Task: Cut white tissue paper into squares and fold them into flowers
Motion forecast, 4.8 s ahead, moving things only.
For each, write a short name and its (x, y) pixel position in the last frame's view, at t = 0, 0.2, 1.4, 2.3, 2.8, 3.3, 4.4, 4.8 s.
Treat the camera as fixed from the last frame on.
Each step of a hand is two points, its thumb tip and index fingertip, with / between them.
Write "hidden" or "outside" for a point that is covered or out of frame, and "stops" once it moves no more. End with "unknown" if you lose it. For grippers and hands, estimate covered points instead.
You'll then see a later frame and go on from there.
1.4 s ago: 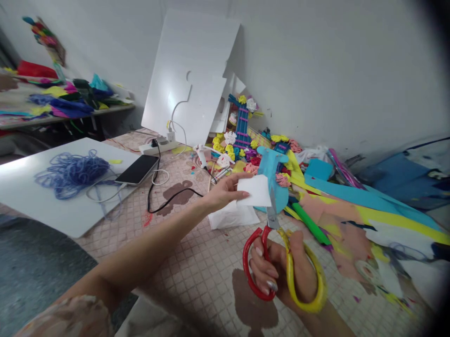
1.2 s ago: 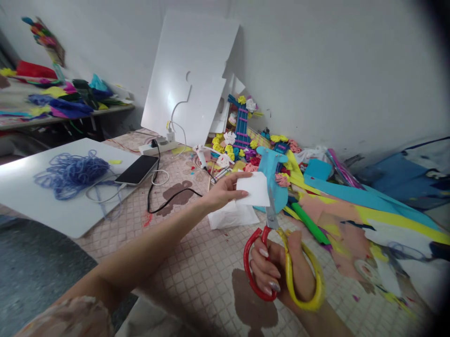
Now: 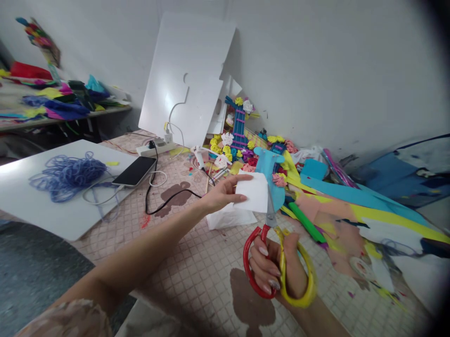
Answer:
scissors with red and yellow handles: (274, 231) (276, 231) (278, 230) (278, 227) (281, 224) (284, 222) (311, 227) (312, 246)
white tissue paper piece: (253, 192) (255, 191) (257, 194) (259, 198) (260, 200) (260, 201) (253, 207) (246, 210)
left hand: (247, 201)/(253, 179) (248, 204)/(256, 179) (250, 208)/(259, 184) (249, 211)/(261, 187) (251, 216)/(263, 191) (250, 217)/(264, 193) (248, 206)/(258, 197) (246, 204)/(253, 200)
right hand: (295, 233)/(267, 258) (299, 232)/(261, 256) (300, 230)/(269, 254) (300, 231)/(271, 251) (302, 227)/(270, 246) (307, 224)/(273, 243) (308, 232)/(314, 237) (317, 257)/(318, 249)

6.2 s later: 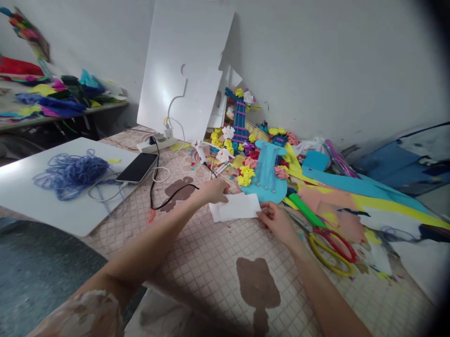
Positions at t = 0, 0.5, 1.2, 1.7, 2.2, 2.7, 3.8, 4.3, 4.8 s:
white tissue paper piece: (238, 207) (234, 207) (227, 206) (254, 202) (256, 211) (252, 211) (256, 206) (258, 210) (257, 211)
left hand: (226, 201)/(227, 197) (226, 196)/(225, 195) (229, 187)/(224, 188) (256, 198)/(248, 197) (257, 203)/(249, 201) (249, 193)/(242, 194) (246, 189)/(237, 190) (251, 192)/(238, 193) (248, 190)/(241, 193)
right hand: (257, 212)/(259, 210) (248, 213)/(247, 209) (236, 211)/(234, 210) (273, 197)/(270, 198) (262, 203)/(262, 200) (257, 211)/(255, 210) (272, 208)/(272, 211) (271, 211)/(270, 197) (272, 210)/(270, 201)

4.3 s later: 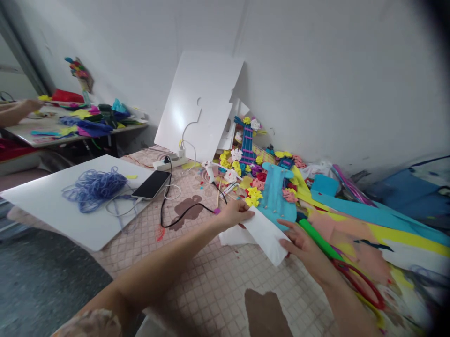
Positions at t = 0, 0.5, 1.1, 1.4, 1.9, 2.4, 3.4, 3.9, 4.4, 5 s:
white tissue paper piece: (267, 235) (267, 236) (269, 240) (267, 243) (263, 262) (264, 270) (267, 275) stops
left hand: (260, 215)/(247, 215) (257, 213)/(250, 216) (256, 216)/(250, 217) (255, 216)/(253, 217) (269, 289)/(274, 257) (259, 295)/(272, 270) (258, 292)/(259, 292) (263, 286)/(261, 284) (264, 284)/(262, 281) (264, 283)/(262, 280)
right hand: (281, 237)/(279, 222) (282, 236)/(279, 226) (292, 249)/(281, 242) (284, 259)/(280, 257) (273, 274)/(276, 275) (284, 278)/(280, 279) (275, 291)/(275, 293) (271, 286)/(276, 291) (274, 284)/(276, 290) (274, 284)/(275, 288)

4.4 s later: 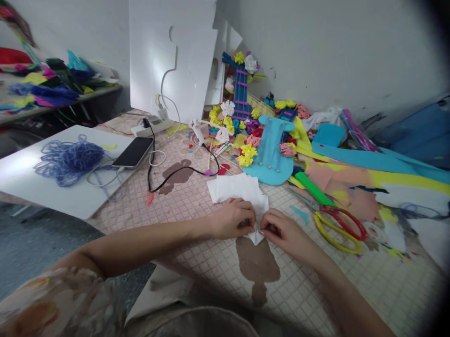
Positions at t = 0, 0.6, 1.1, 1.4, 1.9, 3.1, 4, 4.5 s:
left hand: (254, 231)/(252, 230) (253, 231)/(251, 229) (253, 231)/(252, 229) (253, 231)/(252, 228) (255, 234)/(253, 231) (253, 233)/(251, 229) (258, 255)/(253, 231) (247, 226)/(252, 229)
right hand: (263, 231)/(265, 235) (263, 230)/(264, 233) (263, 231)/(263, 233) (263, 230)/(262, 231) (262, 233)/(260, 233) (262, 231)/(262, 233) (259, 246)/(260, 234) (257, 237)/(260, 233)

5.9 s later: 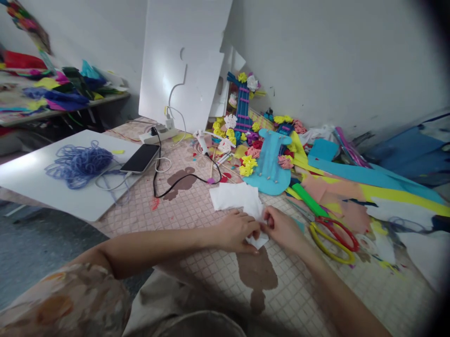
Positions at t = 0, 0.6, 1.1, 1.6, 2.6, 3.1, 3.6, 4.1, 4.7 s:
white tissue paper piece: (259, 236) (261, 226) (259, 230) (256, 225) (257, 227) (256, 225) (253, 228) (247, 234) (254, 226)
left hand: (260, 257)/(256, 239) (257, 244)/(257, 238) (256, 242)/(257, 237) (252, 236)/(248, 222) (251, 219)/(250, 205) (256, 220)/(248, 218) (252, 231)/(254, 220) (239, 195)/(239, 196) (253, 229)/(257, 213)
right hand: (261, 224)/(266, 221) (260, 237)/(264, 228) (263, 232)/(265, 229) (266, 211)/(267, 203) (266, 214)/(269, 213) (268, 214)/(269, 198) (274, 223)/(267, 225) (273, 232)/(264, 233) (274, 236)/(271, 239)

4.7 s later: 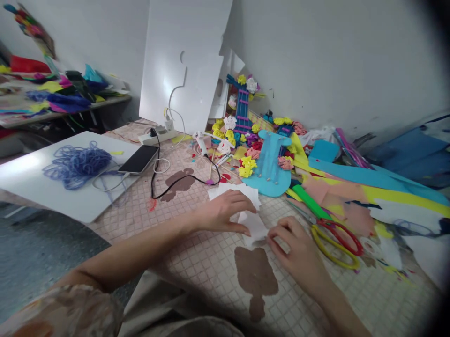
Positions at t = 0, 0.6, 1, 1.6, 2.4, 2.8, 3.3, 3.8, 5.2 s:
white tissue paper piece: (253, 227) (246, 229) (249, 235) (247, 235) (248, 234) (248, 233) (247, 232) stops
left hand: (251, 231)/(256, 214) (236, 208)/(240, 207) (242, 246)/(251, 238) (235, 247)/(243, 247) (239, 252)/(239, 250) (242, 251)/(240, 248) (242, 249)/(240, 247) (243, 250)/(240, 245) (242, 256)/(241, 248)
right hand: (273, 239)/(270, 242) (261, 250)/(256, 252) (259, 250)/(254, 249) (262, 255)/(256, 258) (255, 254)/(257, 258) (252, 251)/(254, 256) (251, 249)/(254, 254) (251, 250)/(254, 253) (246, 254)/(250, 252)

